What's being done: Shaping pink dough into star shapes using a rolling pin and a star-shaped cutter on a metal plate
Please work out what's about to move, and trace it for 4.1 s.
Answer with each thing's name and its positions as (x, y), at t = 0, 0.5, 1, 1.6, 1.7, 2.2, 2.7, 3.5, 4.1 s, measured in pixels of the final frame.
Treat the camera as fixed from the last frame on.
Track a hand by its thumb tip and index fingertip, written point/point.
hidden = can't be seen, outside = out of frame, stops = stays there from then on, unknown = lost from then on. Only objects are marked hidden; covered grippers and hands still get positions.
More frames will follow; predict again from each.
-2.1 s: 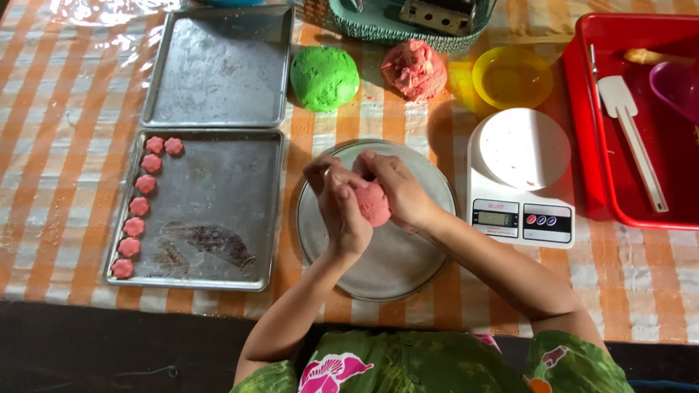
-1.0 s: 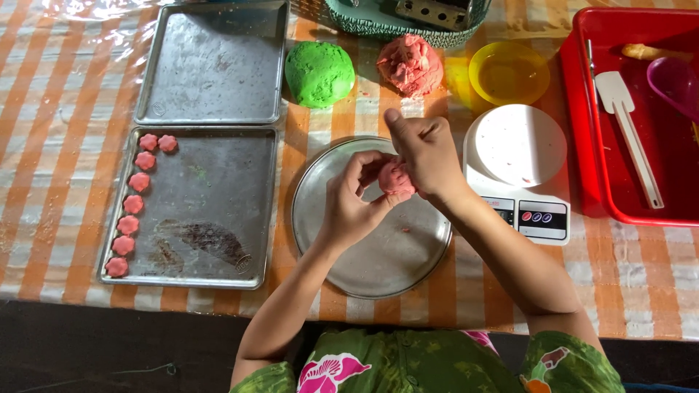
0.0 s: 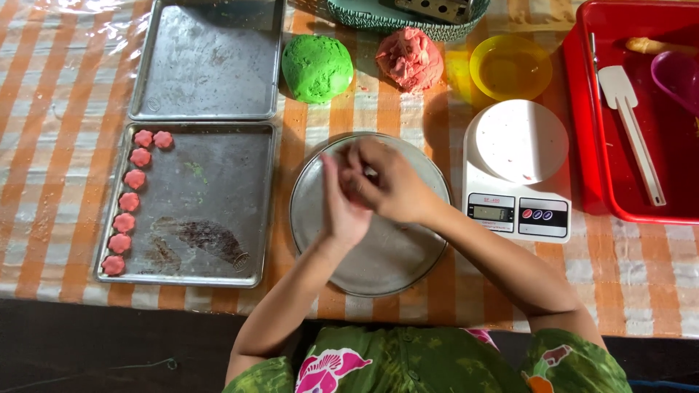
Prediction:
small pink dough piece: (358, 186) (372, 174) (359, 152) (360, 173) (356, 169) (364, 155) (357, 166) (360, 168) (368, 179)
left hand: (322, 158)/(350, 142) (338, 158)/(363, 138) (333, 146)/(354, 140) (356, 175)/(356, 143) (355, 172)/(353, 142) (377, 186)/(369, 147) (355, 172)/(357, 142) (364, 174)/(361, 145) (351, 184)/(365, 151)
right hand: (347, 174)/(358, 173) (370, 137)/(367, 169) (352, 179)/(336, 118) (365, 173)/(337, 113) (359, 186)/(331, 121) (373, 170)/(338, 135) (375, 139)/(337, 119) (368, 163)/(339, 131) (367, 186)/(339, 142)

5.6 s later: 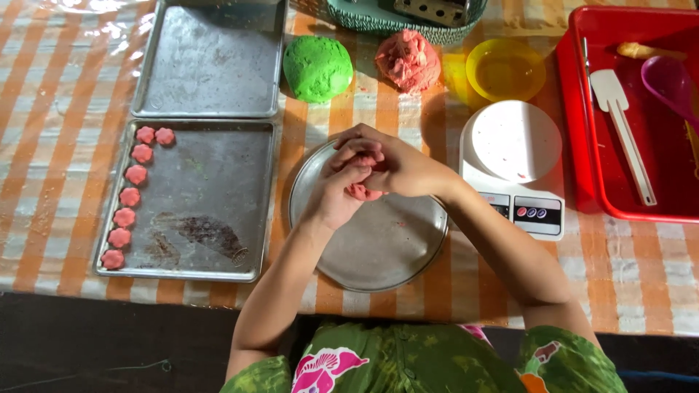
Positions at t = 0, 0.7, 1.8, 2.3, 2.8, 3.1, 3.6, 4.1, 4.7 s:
small pink dough piece: (364, 178) (367, 164) (338, 192) (384, 147) (385, 165) hidden hidden hidden hidden
left hand: (363, 172)/(372, 147) (360, 155)/(371, 144) (306, 136)/(323, 177) (341, 150)/(345, 111) (373, 257)/(335, 192) (373, 255)/(336, 191) (374, 253)/(337, 190) (373, 257)/(337, 191) (377, 272)/(330, 188)
right hand: (371, 178)/(330, 141) (364, 117)/(344, 149) (403, 101)/(360, 95) (397, 108)/(370, 141) (365, 169)/(364, 138) (360, 202)/(354, 189) (382, 204)/(375, 202) (375, 145)/(371, 146) (340, 216)/(361, 217)

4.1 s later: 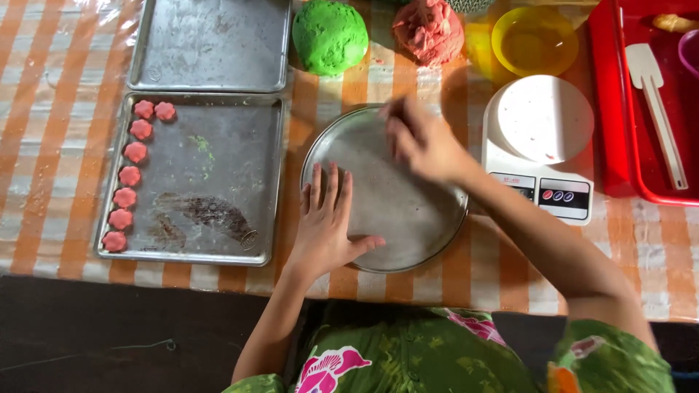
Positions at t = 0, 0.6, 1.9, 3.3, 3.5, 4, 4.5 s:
small pink dough piece: hidden hidden (396, 165) (394, 140) (391, 133) (380, 140) (393, 129)
left hand: (386, 244)/(348, 175) (389, 260)/(341, 171) (378, 264)/(335, 169) (413, 154)/(399, 102) (420, 169)/(387, 88) (393, 131)/(397, 126) (395, 161)/(395, 106)
right hand: (392, 124)/(387, 126) (352, 201)/(374, 202) (388, 128)/(381, 150) (411, 99)/(394, 127) (401, 121)/(391, 110) (399, 146)/(379, 121) (384, 150)/(397, 94)

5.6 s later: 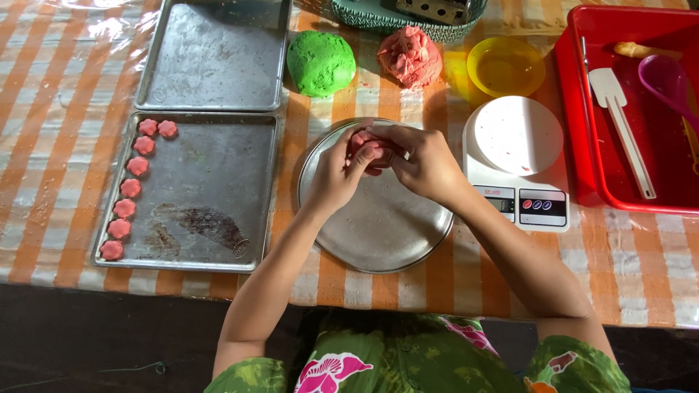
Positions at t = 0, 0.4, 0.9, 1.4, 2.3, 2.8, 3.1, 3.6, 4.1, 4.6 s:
small pink dough piece: (369, 153) (374, 164) (366, 161) (362, 176) (385, 177) (369, 183) (386, 189) (369, 188) (363, 195) (357, 179)
left hand: (380, 147)/(375, 122) (367, 145)/(386, 142) (336, 136)/(362, 116) (340, 156)/(353, 107) (382, 164)/(401, 154) (365, 151)/(369, 122) (396, 168)/(406, 175) (363, 154)/(366, 160) (328, 153)/(351, 117) (351, 157)/(354, 119)
right hand: (370, 150)/(365, 133) (384, 141)/(355, 120) (365, 151)/(362, 164) (361, 161)/(358, 152) (387, 137)/(369, 92) (376, 160)/(389, 106) (408, 123)/(385, 86) (367, 190)/(356, 167) (355, 159)/(345, 188) (384, 137)/(341, 133)

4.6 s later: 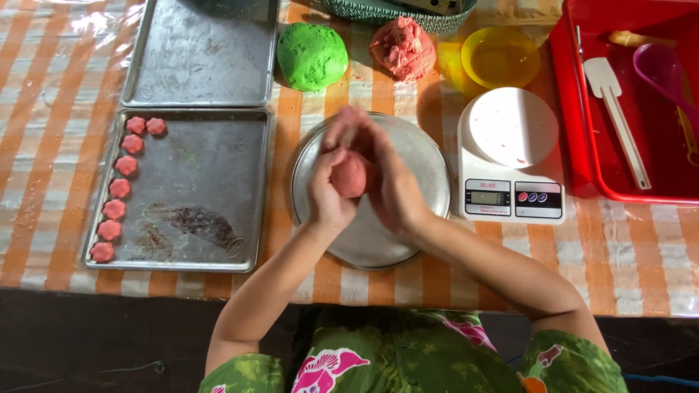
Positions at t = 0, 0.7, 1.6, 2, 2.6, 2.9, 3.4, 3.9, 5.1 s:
small pink dough piece: (351, 175) (373, 173) (383, 174) (334, 221) (361, 187) (365, 186) (371, 186) stops
steel rolling pin: (580, 59) (580, 59) (580, 59) (580, 59) (580, 59) (580, 59) (580, 59) (615, 82) (377, 192)
left hand: (344, 152)/(346, 113) (360, 164)/(386, 127) (349, 194)/(341, 142) (340, 258)/(317, 193) (342, 260)/(317, 193) (342, 260)/(319, 191) (342, 259)/(319, 192) (344, 256)/(326, 192) (334, 207)/(354, 187)
right hand: (377, 132)/(333, 129) (383, 152)/(380, 105) (385, 193)/(371, 162) (342, 236)/(335, 213) (357, 189)/(333, 162) (317, 188)/(312, 157) (591, 115)/(597, 136) (599, 78)/(621, 54) (398, 204)/(404, 173)

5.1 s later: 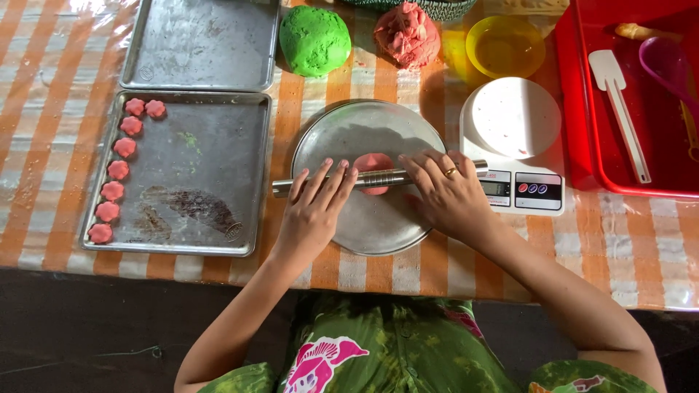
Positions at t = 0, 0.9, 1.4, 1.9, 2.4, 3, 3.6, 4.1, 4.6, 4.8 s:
steel rolling pin: (380, 178) (377, 157) (375, 157) (379, 174) (383, 192) (378, 173) (376, 145) (377, 132) (377, 140) (377, 145)
left hand: (336, 193)/(357, 172) (364, 139)/(360, 115) (353, 135)/(352, 108) (356, 169)/(348, 136) (359, 204)/(354, 162) (363, 177)/(346, 148) (348, 106)/(350, 81) (335, 73)/(335, 52) (340, 103)/(341, 77) (343, 113)/(343, 86)
right hand: (401, 191)/(407, 160) (391, 138)/(392, 96) (391, 141)/(392, 105) (390, 173)/(393, 135) (403, 202)/(399, 162) (390, 164)/(392, 118) (391, 111)/(389, 95) (401, 80)/(421, 90) (402, 104)/(415, 110) (397, 112)/(411, 111)

